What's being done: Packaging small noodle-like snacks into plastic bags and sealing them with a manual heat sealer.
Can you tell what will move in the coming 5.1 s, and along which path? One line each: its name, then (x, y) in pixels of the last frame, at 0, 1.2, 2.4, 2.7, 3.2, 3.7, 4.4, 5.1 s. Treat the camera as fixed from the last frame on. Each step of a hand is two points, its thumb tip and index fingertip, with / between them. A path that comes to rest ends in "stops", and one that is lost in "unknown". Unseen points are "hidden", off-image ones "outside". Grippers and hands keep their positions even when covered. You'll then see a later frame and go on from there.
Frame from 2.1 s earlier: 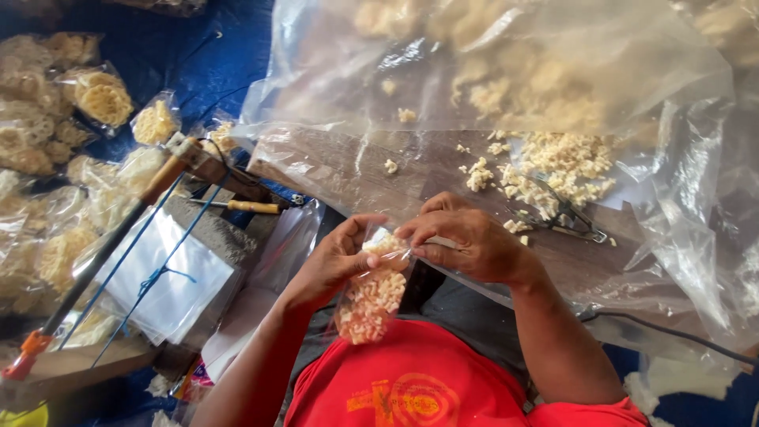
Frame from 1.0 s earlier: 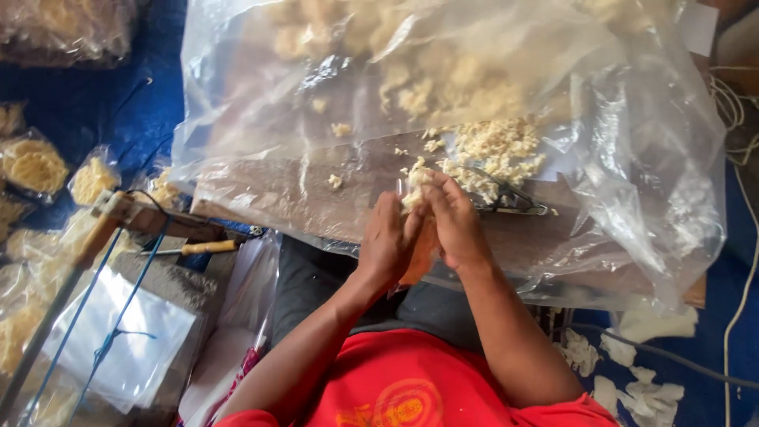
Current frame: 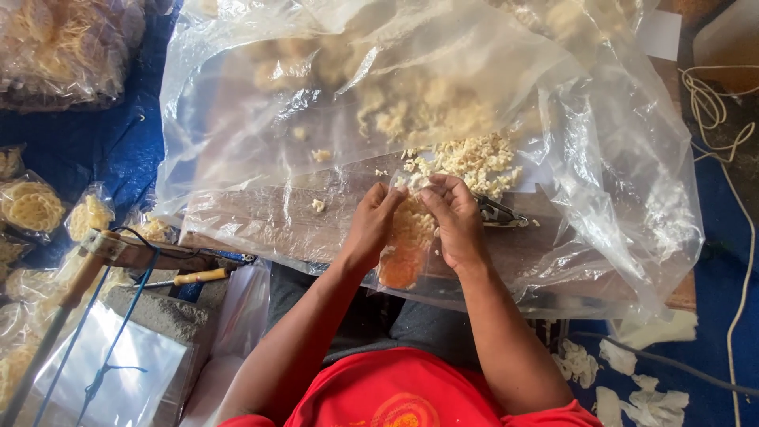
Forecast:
small clear snack bag: (407, 232) (291, 247) (151, 347) (142, 357) (164, 363) (164, 358) (155, 361) (172, 349)
left hand: (411, 186)/(406, 206) (194, 250)/(198, 239) outside outside outside outside outside outside
right hand: (422, 192)/(433, 177) (247, 240)/(246, 229) (53, 378)/(28, 372) (37, 392)/(26, 396) (33, 366)/(61, 341) (28, 362)/(59, 337) (27, 362)/(63, 335) (35, 352)/(71, 326)

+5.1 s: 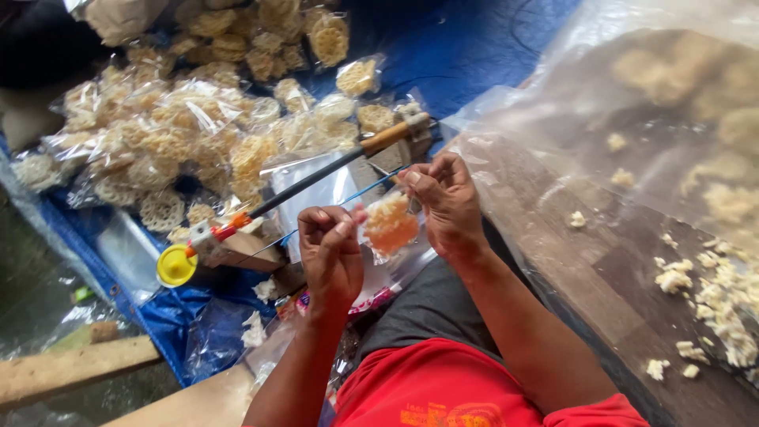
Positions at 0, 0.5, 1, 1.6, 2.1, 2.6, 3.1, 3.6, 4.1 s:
small clear snack bag: (390, 222) (479, 272) (393, 191) (299, 64) stops
large translucent plastic sack of snacks: (646, 178) (646, 178) (646, 178) (646, 178) (646, 178) (646, 178) (646, 178) (646, 178) outside
left hand: (344, 224)/(320, 218) (521, 280)/(525, 269) (390, 181)/(404, 191) (442, 263)/(432, 239) (416, 280)/(416, 275) (457, 259)/(443, 254) (508, 276)/(499, 268) (599, 354)/(669, 330) (688, 371)/(715, 351)
right hand: (407, 170)/(434, 171) (534, 268)/(559, 262) (710, 328)/(666, 313) outside outside outside outside outside outside

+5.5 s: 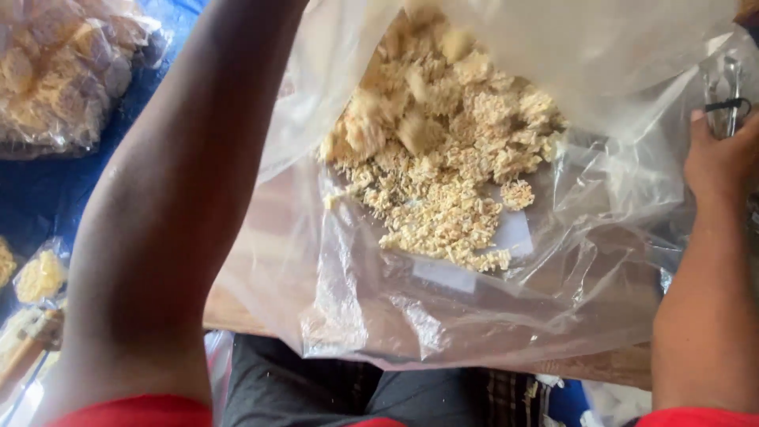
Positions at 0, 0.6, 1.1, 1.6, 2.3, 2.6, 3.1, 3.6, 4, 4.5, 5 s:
metal tongs: (725, 101) (647, 120) (629, 313) (397, 350) (191, 404) (313, 338) (369, 363) (316, 349) (248, 356) (397, 27) (362, 259)
large translucent plastic sack of snacks: (463, 148) (442, 173) (386, 195) (386, 195) (386, 195) (386, 195) (386, 195) (386, 195) (386, 195) (422, 156) (367, 227)
small clear snack bag: hidden hidden hidden hidden outside (275, 406) (305, 390) (275, 419) (255, 426) outside (231, 426)
right hand: (697, 116)/(743, 117) (635, 146)/(674, 111) (633, 349)/(627, 278) (425, 383)/(432, 314) outside/(263, 397) (309, 374)/(327, 360) (366, 386)/(373, 363) (301, 371)/(322, 363) (292, 387)/(299, 349) (391, 46)/(421, 30) (401, 256)/(379, 208)

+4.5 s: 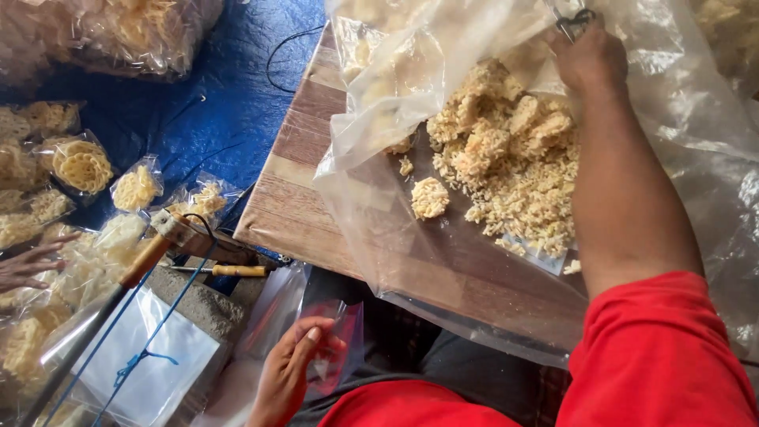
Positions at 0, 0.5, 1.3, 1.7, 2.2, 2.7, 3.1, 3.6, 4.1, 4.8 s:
metal tongs: (572, 19) (505, 216) (493, 216) (547, 277) (540, 301) (533, 339) (576, 295) (513, 190) (507, 169) (635, 223)
large translucent plastic sack of snacks: (534, 148) (503, 183) stops
small clear snack bag: (332, 344) (340, 337) (345, 292) (421, 275) (431, 336) (443, 349) (392, 353) (392, 340) (400, 271) (467, 235)
round noodle snack cluster: (429, 198) (429, 198) (454, 194) (477, 258) (469, 295) (448, 330) (384, 353) (382, 317) (393, 268) (452, 243)
round noodle snack cluster: hidden hidden hidden hidden hidden hidden (497, 163) (497, 163) (497, 163) (569, 204)
left hand: (314, 332)/(330, 326) (323, 310)/(333, 300) (342, 284)/(341, 282) (415, 281)/(404, 275) (438, 315)/(451, 302) (444, 343)/(459, 306) (381, 332)/(399, 325) (386, 350)/(387, 288) (410, 307)/(400, 240) (456, 267)/(457, 214)
right hand: (548, 37)/(578, 29) (521, 227)/(509, 180) (505, 238)/(509, 206) (575, 304)/(562, 273) (577, 324)/(552, 307) (568, 362)/(540, 321) (588, 304)/(579, 260) (531, 201)/(534, 172) (516, 186)/(518, 163) (668, 251)/(637, 211)

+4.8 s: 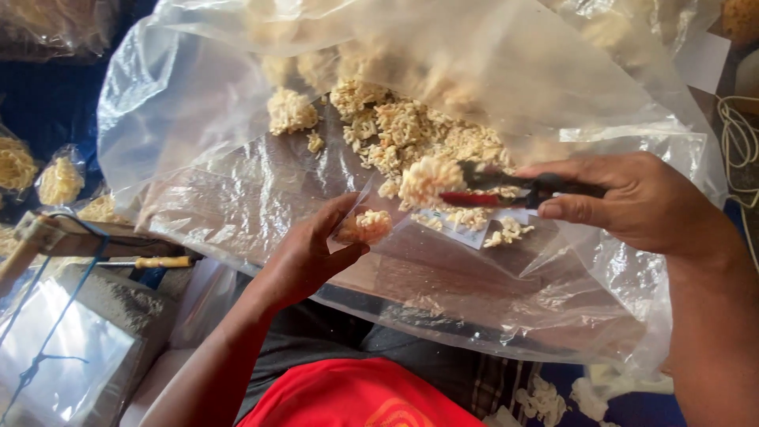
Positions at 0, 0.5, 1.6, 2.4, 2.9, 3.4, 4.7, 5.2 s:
metal tongs: (522, 190) (511, 224) (409, 152) (491, 251) (463, 230) (440, 230) (425, 237) (368, 252)
small clear snack bag: (370, 218) (400, 246) (282, 255) (371, 274) (365, 275) (368, 262) (348, 274) (336, 266)
round noodle snack cluster: (368, 227) (388, 256) (286, 280) (333, 285) (340, 309) (344, 301) (329, 310) (328, 295)
round noodle snack cluster: (429, 181) (431, 237) (265, 246) (352, 286) (346, 292) (344, 273) (326, 288) (314, 280)
round noodle snack cluster: hidden (413, 120) (394, 120) (418, 264) (391, 237) (390, 219) (354, 252) (332, 249)
left hand: (360, 253)/(358, 198) (390, 283)/(403, 229) (294, 298)/(279, 233) (338, 304)/(355, 240) (347, 308)/(361, 236) (352, 293)/(367, 220) (339, 282)/(357, 219) (339, 249)/(352, 208)
right hand: (551, 216)/(525, 177) (539, 245)/(513, 223) (459, 160)/(462, 129) (557, 245)/(531, 221) (529, 225)/(511, 204) (509, 223)/(496, 206) (496, 230)/(485, 202) (452, 231)/(445, 195)

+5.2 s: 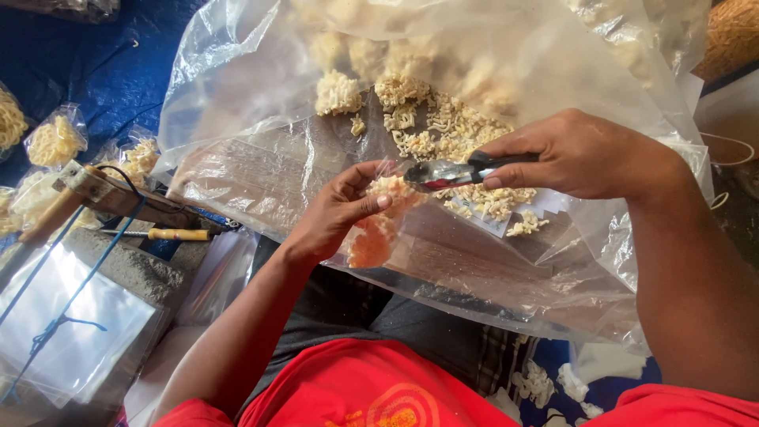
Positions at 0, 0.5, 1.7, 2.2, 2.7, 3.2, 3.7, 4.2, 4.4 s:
metal tongs: (465, 171) (466, 197) (467, 234) (595, 258) stops
small clear snack bag: (379, 219) (297, 166) outside (324, 128) (373, 154) (409, 139) (407, 136) (407, 144) (394, 189)
round noodle snack cluster: (370, 246) (317, 203) (58, 92) (365, 162) (367, 185) (391, 194) (384, 179) (387, 192) (391, 231)
round noodle snack cluster: (377, 218) (288, 169) outside (321, 137) (364, 157) (402, 149) (400, 140) (403, 151) (389, 189)
round noodle snack cluster: (393, 193) (278, 121) outside (286, 90) (391, 134) (430, 93) (433, 92) (428, 108) (404, 146)
left hand: (387, 202)/(395, 168) (234, 123)/(264, 97) outside (272, 91)/(281, 102) (343, 104)/(367, 89) (391, 198)/(385, 157) (374, 201)/(366, 152) (375, 211)/(371, 161) (380, 215)/(371, 159)
right hand: (498, 185)/(487, 159) (479, 209)/(490, 180) (448, 238)/(456, 190) (362, 180)/(382, 158) (388, 149)/(401, 105) (449, 94)/(458, 71) (459, 93)/(471, 73) (449, 110)/(461, 91) (408, 153)/(420, 118)

